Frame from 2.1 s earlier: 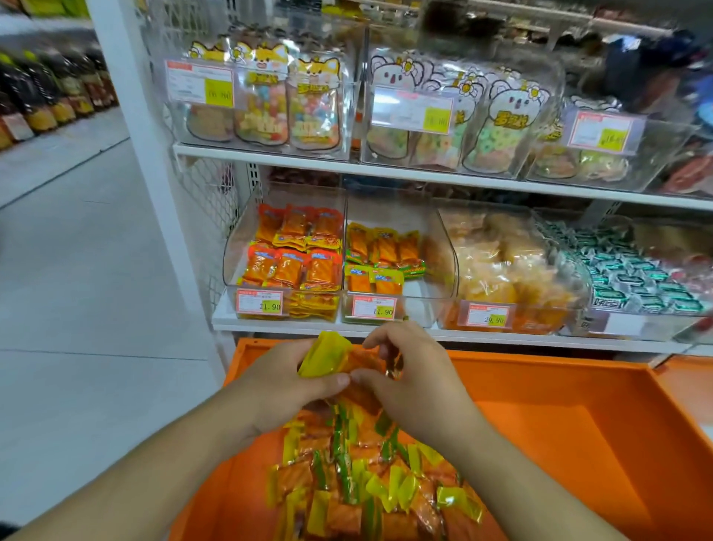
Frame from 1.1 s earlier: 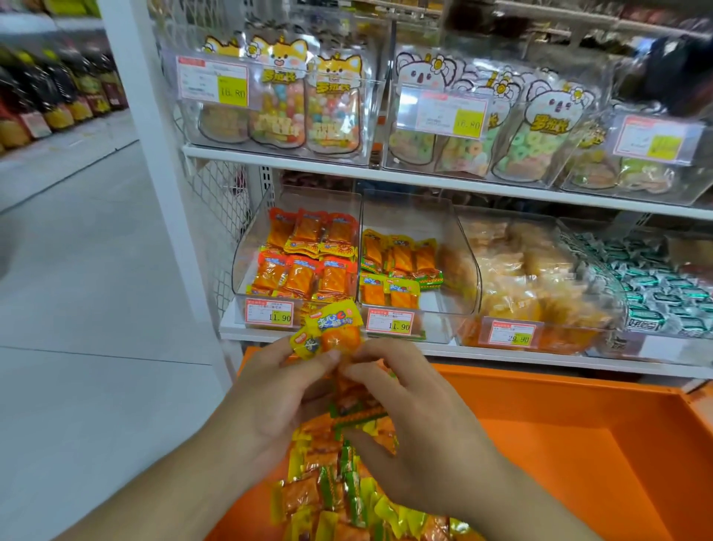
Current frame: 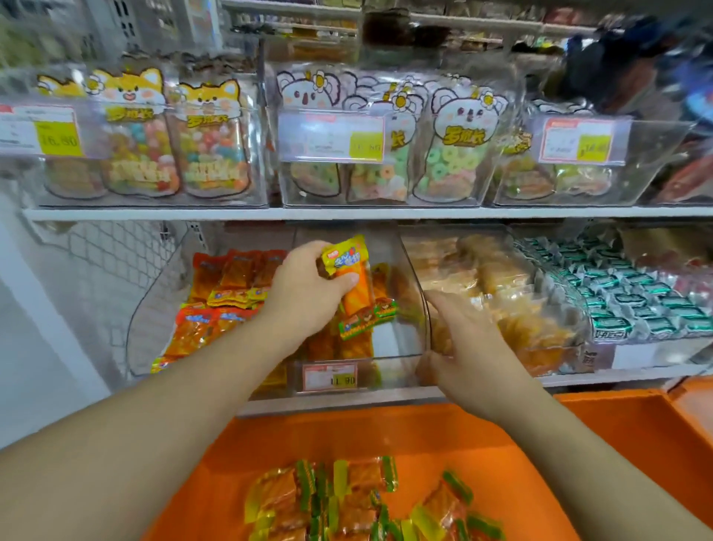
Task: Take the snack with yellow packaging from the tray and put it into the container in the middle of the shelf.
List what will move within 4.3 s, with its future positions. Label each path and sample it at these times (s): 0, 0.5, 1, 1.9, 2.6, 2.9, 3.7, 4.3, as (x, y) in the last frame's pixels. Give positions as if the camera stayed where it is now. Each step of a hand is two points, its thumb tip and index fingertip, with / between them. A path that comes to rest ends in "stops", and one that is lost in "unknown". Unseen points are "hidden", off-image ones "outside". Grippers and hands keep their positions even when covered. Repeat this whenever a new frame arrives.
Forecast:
yellow snack packets: (355, 288) (390, 332) (387, 338) (388, 337) (388, 337) (389, 338) (383, 336) (383, 336)
left hand: (358, 279)/(349, 264) (396, 329)/(386, 321) (383, 345)/(385, 301) (373, 349)/(370, 326) (351, 341)/(373, 316) (391, 349)/(399, 331) (341, 346)/(364, 322) (352, 337)/(365, 316)

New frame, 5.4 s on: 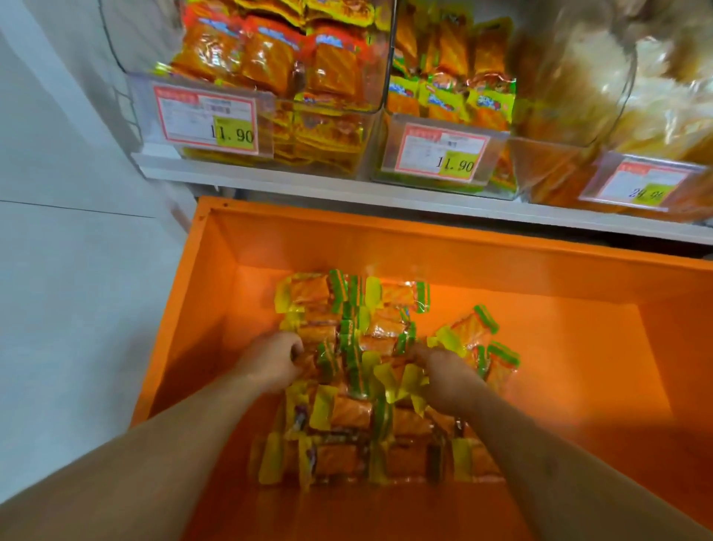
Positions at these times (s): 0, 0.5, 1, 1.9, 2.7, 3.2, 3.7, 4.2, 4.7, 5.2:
yellow snack packets: (312, 363) (318, 331) (364, 298) (399, 220) (454, 319) (610, 169) (476, 208) (427, 226) (466, 235) (531, 158)
left hand: (304, 369)/(302, 356) (319, 330)/(311, 308) (369, 300)/(341, 295) (387, 173)/(406, 210) (476, 364)/(452, 251) (464, 278)/(431, 242) (390, 195)/(397, 175) (353, 149)/(398, 148) (420, 183)/(449, 126) (507, 113)/(534, 69)
right hand: (416, 390)/(404, 361) (452, 352)/(440, 357) (518, 279)/(521, 295) (417, 313)/(415, 310) (464, 295)/(505, 157) (530, 243)/(641, 168) (532, 196)/(483, 212) (434, 386)/(402, 213) (486, 265)/(504, 186) (500, 222)/(547, 123)

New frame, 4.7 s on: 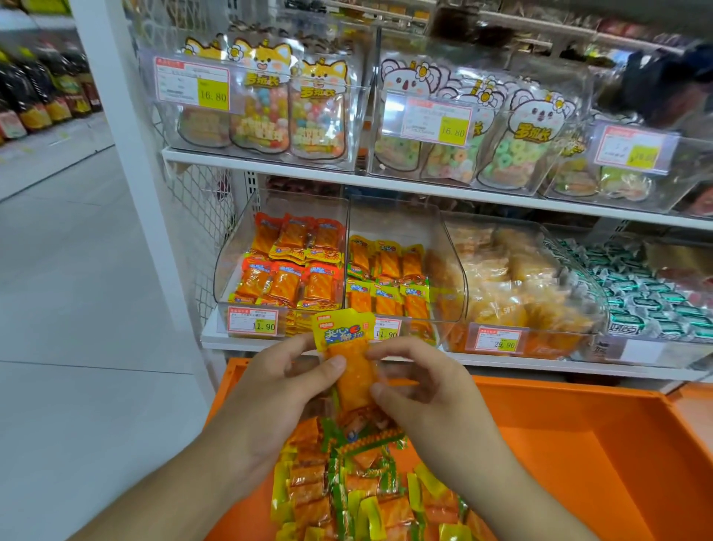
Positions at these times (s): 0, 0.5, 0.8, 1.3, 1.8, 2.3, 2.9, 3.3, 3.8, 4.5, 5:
yellow snack packets: (355, 377) (378, 348) (389, 319) (367, 281) (360, 289) stops
yellow snack packets: hidden hidden (361, 443) (361, 443) (361, 443) (361, 443) (361, 443) (361, 443) (361, 443) (361, 450) (375, 399)
left hand: (342, 358)/(351, 338) (371, 332)/(380, 317) (382, 300)/(379, 286) (344, 312)/(349, 256) (339, 320)/(347, 264) (340, 317)/(347, 258) (348, 333)/(350, 272) (335, 446)/(336, 400) (310, 442)/(307, 399) (307, 439)/(312, 436) (314, 409)/(326, 408)
right hand: (373, 389)/(365, 360) (377, 371)/(384, 335) (390, 341)/(398, 309) (370, 292)/(374, 273) (361, 307)/(369, 280) (356, 313)/(362, 268) (372, 312)/(381, 264) (377, 449)/(379, 417) (354, 474)/(358, 428) (370, 472)/(368, 442) (392, 435)/(383, 375)

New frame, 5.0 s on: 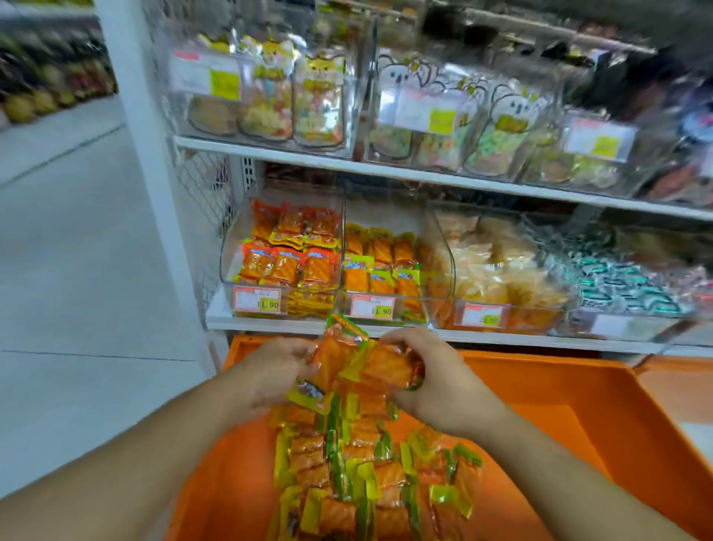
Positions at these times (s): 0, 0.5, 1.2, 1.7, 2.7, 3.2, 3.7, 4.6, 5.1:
yellow snack packets: (373, 365) (363, 335) (372, 325) (365, 348) (356, 345) (379, 301) (414, 262) (388, 280) (388, 282)
left hand: (317, 375)/(329, 372) (353, 339)/(360, 331) (344, 332)/(353, 324) (361, 324)/(362, 340) (353, 351)/(345, 329) (377, 298)/(373, 280) (416, 259)/(408, 248) (391, 278)/(391, 249) (390, 275)/(387, 252)
right hand: (389, 395)/(380, 343) (369, 364)/(367, 305) (409, 334)/(412, 314) (423, 336)/(411, 325) (373, 366)/(374, 342) (384, 305)/(389, 289) (457, 279)/(447, 247) (457, 287)/(447, 252) (458, 290)/(446, 252)

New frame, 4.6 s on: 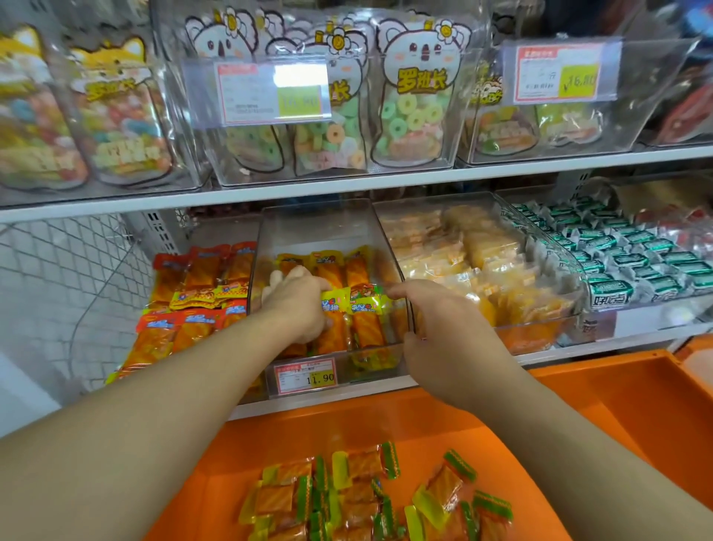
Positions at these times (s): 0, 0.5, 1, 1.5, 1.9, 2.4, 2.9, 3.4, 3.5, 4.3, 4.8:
yellow snack packets: hidden hidden (361, 465) (361, 465) (350, 482) (338, 496) (280, 503) (253, 479) (257, 496) (253, 513) (246, 458)
left hand: (336, 320)/(331, 280) (333, 317)/(328, 285) (317, 381)/(335, 354) outside/(273, 503) (280, 527)/(290, 483) (271, 509)/(270, 497) outside (186, 454)/(229, 448) (194, 438)/(246, 447) outside/(255, 476) (220, 483)/(238, 440)
right hand: (411, 329)/(388, 282) (413, 333)/(386, 281) (379, 388)/(361, 376) (375, 533)/(364, 484) (351, 500)/(354, 460) (351, 498)/(353, 506) (319, 523)/(342, 517) (299, 472)/(275, 455) (298, 476)/(263, 469) (265, 499)/(252, 421) (250, 483)/(286, 459)

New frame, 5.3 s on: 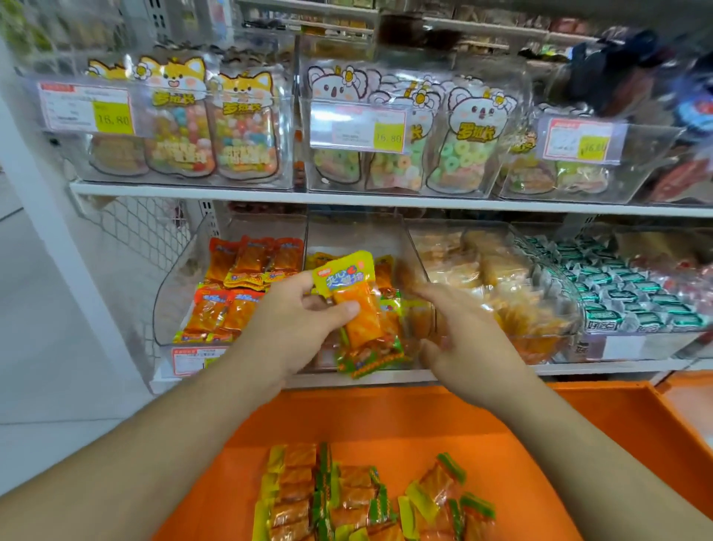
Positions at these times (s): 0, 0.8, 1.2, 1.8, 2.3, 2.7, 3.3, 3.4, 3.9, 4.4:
yellow snack packets: (360, 313) (395, 313) stops
yellow snack packets: hidden hidden hidden hidden (351, 501) (351, 501) (338, 504) (337, 504) (330, 466) (318, 467)
left hand: (358, 305)/(353, 291) (404, 309)/(394, 289) (400, 310)/(386, 289) (400, 298)/(396, 278) (305, 500)/(313, 488) (288, 521)/(289, 492) (293, 524)/(287, 519) (292, 521)/(288, 516) (285, 471)/(290, 466) (285, 485)/(299, 422)
right hand: (425, 344)/(415, 289) (447, 332)/(427, 290) (447, 331)/(430, 286) (440, 324)/(428, 289) (387, 494)/(372, 473) (366, 522)/(357, 490) (355, 514)/(355, 501) (355, 516)/(353, 503) (360, 455)/(360, 453) (364, 443)/(380, 442)

